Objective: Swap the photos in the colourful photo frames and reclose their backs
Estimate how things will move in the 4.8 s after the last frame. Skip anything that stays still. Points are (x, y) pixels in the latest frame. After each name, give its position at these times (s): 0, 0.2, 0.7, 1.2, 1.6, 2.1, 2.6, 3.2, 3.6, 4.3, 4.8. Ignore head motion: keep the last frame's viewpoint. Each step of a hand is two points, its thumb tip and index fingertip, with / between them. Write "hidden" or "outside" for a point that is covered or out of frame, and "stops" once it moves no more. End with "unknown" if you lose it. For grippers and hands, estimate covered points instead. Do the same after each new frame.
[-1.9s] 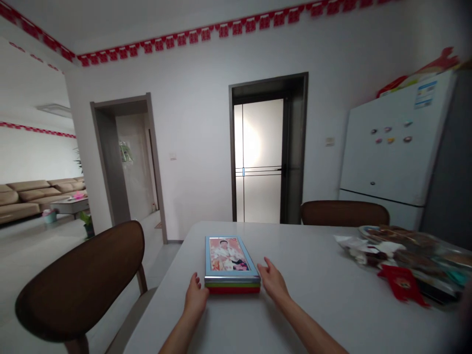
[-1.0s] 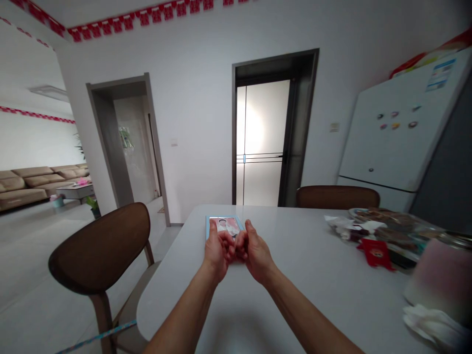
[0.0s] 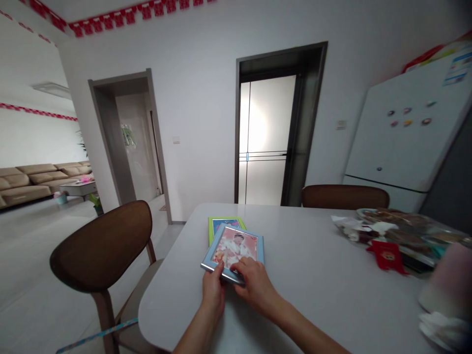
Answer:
light blue photo frame: (235, 252) (253, 274) (250, 323) (248, 322) (248, 322) (248, 322) (248, 322) (248, 322) (248, 322) (248, 322) (265, 322)
brown backing board of the blue frame: hidden hidden (251, 320) (244, 319) (244, 319) (244, 319) (244, 319) (244, 319) (244, 319) (189, 306) (180, 306)
pink portrait photo with cream backing sheet: (236, 249) (256, 276) hidden hidden hidden hidden hidden hidden hidden (252, 325) (264, 326)
left hand: (227, 258)/(227, 257) (247, 291)/(243, 273) outside (224, 321)/(220, 292) (221, 323)/(218, 292) (217, 327)/(216, 292) (217, 326)/(216, 292) (217, 324)/(216, 290) (222, 318)/(217, 289) (175, 298)/(178, 300) outside/(237, 311)
right hand: (238, 280)/(232, 268) (269, 271)/(265, 256) (275, 308)/(265, 287) (272, 310)/(262, 301) (249, 290)/(242, 287) (234, 294)/(228, 283) (229, 314)/(223, 313) outside (261, 338)/(252, 313) (275, 312)/(273, 285) (283, 298)/(277, 284)

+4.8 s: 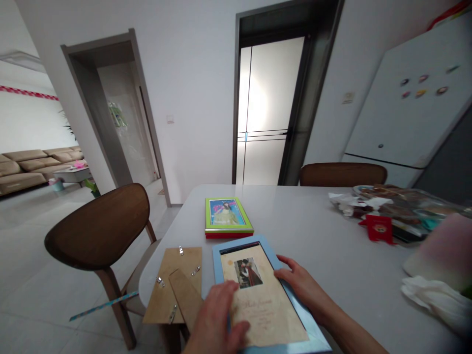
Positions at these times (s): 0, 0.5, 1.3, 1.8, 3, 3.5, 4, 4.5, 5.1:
light blue photo frame: (258, 290) (264, 283) (260, 290) (259, 280) stops
brown backing board of the blue frame: (177, 284) (177, 284) (177, 284) (177, 284) (177, 284) (181, 278) (252, 279) (255, 278) (249, 279)
pink portrait photo with cream backing sheet: (257, 293) (229, 265) (218, 286) (204, 256) (262, 288) (262, 286) hidden hidden hidden
left hand: (236, 319)/(232, 282) (230, 293)/(223, 260) (199, 331)/(207, 290) (194, 283)/(201, 264) (230, 336)/(236, 297) (163, 311)/(166, 290) (244, 321)/(245, 294) (250, 319)/(254, 313) (256, 345)/(248, 319)
right hand: (276, 269)/(271, 256) (276, 263)/(273, 244) (275, 273)/(271, 260) (239, 264)/(233, 257) (274, 270)/(276, 261) (186, 325)/(186, 288) (287, 316)/(271, 284) (286, 312)/(274, 295) (275, 275)/(269, 269)

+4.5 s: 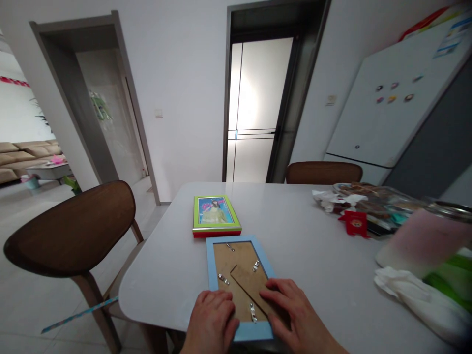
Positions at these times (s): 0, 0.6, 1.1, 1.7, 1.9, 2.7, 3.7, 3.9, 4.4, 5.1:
light blue photo frame: (241, 282) (241, 282) (241, 282) (241, 282) (241, 282) (241, 282) (241, 282) (241, 282) (241, 282) (264, 263)
left hand: (236, 321)/(240, 315) (241, 348)/(234, 321) (232, 340)/(228, 319) (232, 343)/(227, 320) (232, 343)/(227, 319) (229, 349)/(225, 325) (231, 317)/(236, 316) (229, 315)/(234, 316) unknown
right hand: (271, 311)/(260, 294) (261, 274)/(255, 267) (245, 311)/(240, 314) (246, 318)/(238, 323) (235, 294)/(225, 290) (227, 246)/(227, 248) (233, 247)/(231, 251) (227, 247)/(228, 249) (231, 236)/(234, 240) (270, 261)/(263, 250)

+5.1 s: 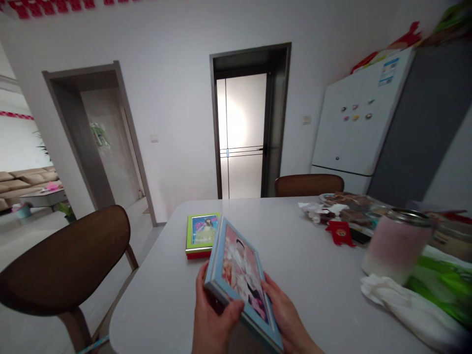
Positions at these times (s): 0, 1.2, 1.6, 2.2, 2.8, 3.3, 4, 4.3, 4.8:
light blue photo frame: (243, 278) (288, 281) stops
pink portrait photo with cream backing sheet: (244, 276) (289, 279) stops
lime green photo frame: (204, 232) (204, 233) (197, 255) (213, 319) (209, 317) stops
blue photo of a woman in a gown: (204, 230) (205, 231) (203, 253) hidden hidden hidden hidden hidden hidden
left hand: (241, 304)/(216, 271) (201, 262)/(198, 259) (197, 273)/(198, 264) unknown
right hand: (257, 278)/(252, 268) (211, 254)/(208, 242) (205, 283)/(204, 269) (242, 309)/(241, 275) (209, 320)/(204, 313) (201, 294)/(202, 294) (206, 288)/(202, 286) (216, 349)/(210, 342) (229, 333)/(224, 308)

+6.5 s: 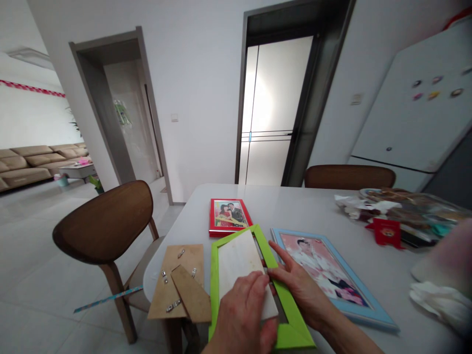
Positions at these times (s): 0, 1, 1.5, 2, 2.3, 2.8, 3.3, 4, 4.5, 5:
brown backing board of the green frame: (179, 281) (179, 281) (179, 281) (179, 281) (179, 281) (179, 281) (182, 273) (247, 279) stops
blue photo of a woman in a gown: (243, 270) (206, 280) (215, 257) (249, 279) (249, 280) (248, 283) (248, 284) hidden hidden hidden
left hand: (270, 319)/(268, 276) (181, 300)/(179, 280) (210, 290)/(217, 264) (221, 283)/(213, 262) (229, 314)/(228, 283) (215, 321)/(219, 283) (165, 303)/(168, 284) (232, 313)/(236, 306) (242, 346)/(239, 323) (244, 349)/(238, 324)
right hand: (269, 268)/(270, 242) (262, 275)/(256, 257) (227, 252)/(228, 236) (265, 270)/(255, 253) (263, 268)/(251, 253) (262, 266)/(261, 258) (188, 311)/(185, 281) (271, 317)/(258, 292) (261, 276)/(257, 280) (263, 276)/(261, 283)

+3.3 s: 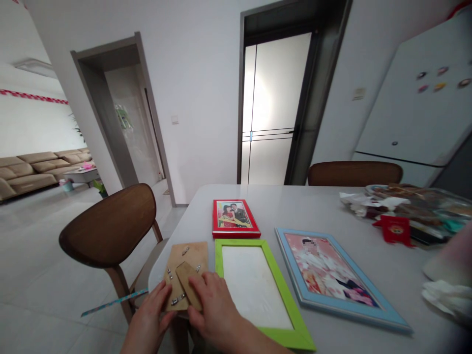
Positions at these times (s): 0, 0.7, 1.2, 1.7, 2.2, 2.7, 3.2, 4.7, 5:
brown backing board of the green frame: (186, 275) (251, 281) stops
left hand: (169, 306)/(173, 286) (237, 315)/(241, 307) (248, 349)/(245, 326) (250, 352)/(243, 327) (250, 351)/(243, 326) (249, 349)/(244, 323) (248, 347)/(244, 324) (248, 352)/(242, 327) (247, 351)/(242, 327)
right hand: (193, 313)/(189, 284) (277, 319)/(263, 293) (266, 277)/(261, 281) (268, 277)/(266, 284) (270, 270)/(266, 276) (272, 283)/(261, 277) (260, 319)/(244, 308) (241, 254)/(239, 256) (239, 244)/(239, 245)

